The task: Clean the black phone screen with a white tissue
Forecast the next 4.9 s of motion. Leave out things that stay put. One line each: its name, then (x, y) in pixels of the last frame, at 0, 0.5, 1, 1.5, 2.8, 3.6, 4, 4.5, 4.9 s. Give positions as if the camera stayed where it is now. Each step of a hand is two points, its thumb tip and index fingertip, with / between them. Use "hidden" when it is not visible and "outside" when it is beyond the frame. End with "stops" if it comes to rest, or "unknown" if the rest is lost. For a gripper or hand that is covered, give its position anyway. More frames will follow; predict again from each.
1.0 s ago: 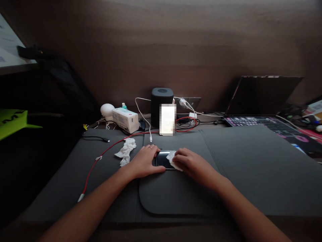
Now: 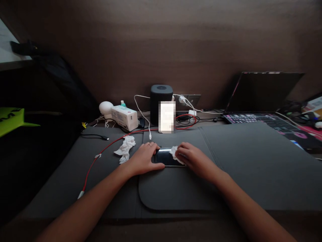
crumpled white tissue: (176, 154) (176, 157) (177, 154) (182, 161) (179, 160) (180, 154) (174, 154) (157, 156) (159, 154)
right hand: (177, 156)/(175, 160) (177, 158)/(177, 162) (179, 155)/(179, 159) (180, 159)/(180, 163) (178, 161)/(179, 165) (177, 155)/(178, 159) (172, 154)/(172, 159) (161, 175)/(156, 163) (161, 173)/(157, 162)

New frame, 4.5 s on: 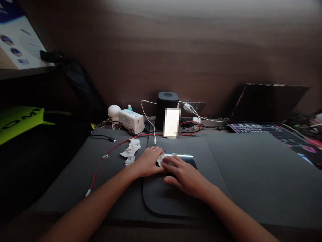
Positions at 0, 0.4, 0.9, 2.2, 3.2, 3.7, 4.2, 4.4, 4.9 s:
crumpled white tissue: (161, 160) (162, 158) (165, 156) (164, 164) (191, 171) (160, 160) (179, 157) (163, 158) (184, 168)
right hand: (164, 180)/(160, 168) (164, 178)/(160, 167) (164, 170)/(161, 162) (165, 164)/(163, 167) (187, 165)/(187, 168) (164, 178)/(159, 168) (178, 166)/(179, 169) (166, 177)/(161, 163) (185, 174)/(184, 178)

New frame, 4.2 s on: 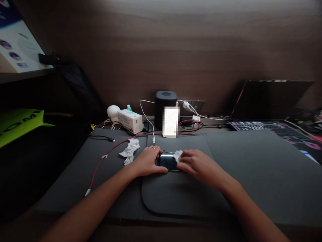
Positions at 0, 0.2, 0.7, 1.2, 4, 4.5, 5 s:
crumpled white tissue: (178, 156) (162, 157) (183, 167) (166, 160) (180, 164) stops
right hand: (177, 164)/(178, 167) (164, 176)/(160, 162) (183, 173)/(183, 176) (173, 172)/(168, 166) unknown

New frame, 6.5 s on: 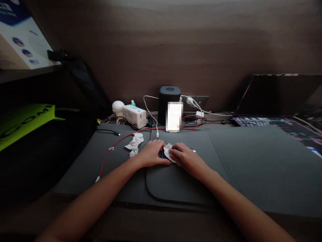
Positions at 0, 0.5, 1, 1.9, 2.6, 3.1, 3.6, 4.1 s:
crumpled white tissue: (169, 152) (167, 151) (182, 151) (187, 150) (190, 150) (197, 147) (203, 148) (185, 152)
clear glass screen protector: (179, 153) (179, 153) (179, 153) (179, 153) (180, 154) (181, 147) (192, 144) (193, 145)
left hand: (170, 164)/(165, 150) (169, 163)/(164, 151) (170, 164)/(165, 149) (171, 164)/(167, 148) (171, 165)/(167, 147) (172, 165)/(167, 139) (171, 165)/(168, 144) (171, 167)/(168, 150)
right hand: (171, 156)/(168, 155) (170, 169)/(165, 151) (188, 157)/(181, 158) (191, 164)/(184, 151) (189, 162)/(183, 146) (193, 153)/(191, 145) (203, 149)/(198, 147) (182, 154)/(179, 152)

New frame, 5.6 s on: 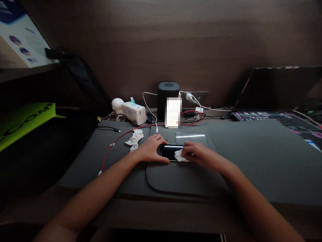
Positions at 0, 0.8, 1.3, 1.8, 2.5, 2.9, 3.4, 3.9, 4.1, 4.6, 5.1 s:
crumpled white tissue: (181, 156) (160, 151) (165, 154) (182, 158) (186, 160) (187, 159) (187, 154) (179, 153) (184, 156) (175, 149) (169, 144)
right hand: (182, 155)/(183, 160) (165, 154)/(165, 157) (169, 156)/(171, 162) (187, 157)/(187, 164) (191, 156)/(194, 164) (187, 153)/(191, 162) (187, 151)/(190, 159) (182, 152)/(183, 158) (185, 153)/(188, 161) (178, 151)/(173, 154) (167, 162)/(160, 151)

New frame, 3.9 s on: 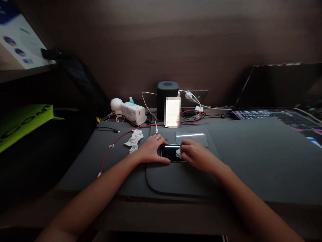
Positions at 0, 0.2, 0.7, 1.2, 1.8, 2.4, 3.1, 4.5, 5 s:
crumpled white tissue: (179, 153) (184, 156) (175, 149) (169, 144) (171, 148) (184, 152) (187, 160) (177, 146) (167, 145)
right hand: (182, 152)/(183, 158) (186, 153)/(188, 161) (178, 151)/(174, 154) (167, 163)/(160, 152) (170, 160)/(167, 160) (184, 153)/(185, 157) (188, 157)/(190, 162) (178, 151)/(175, 150) (164, 165)/(159, 152)

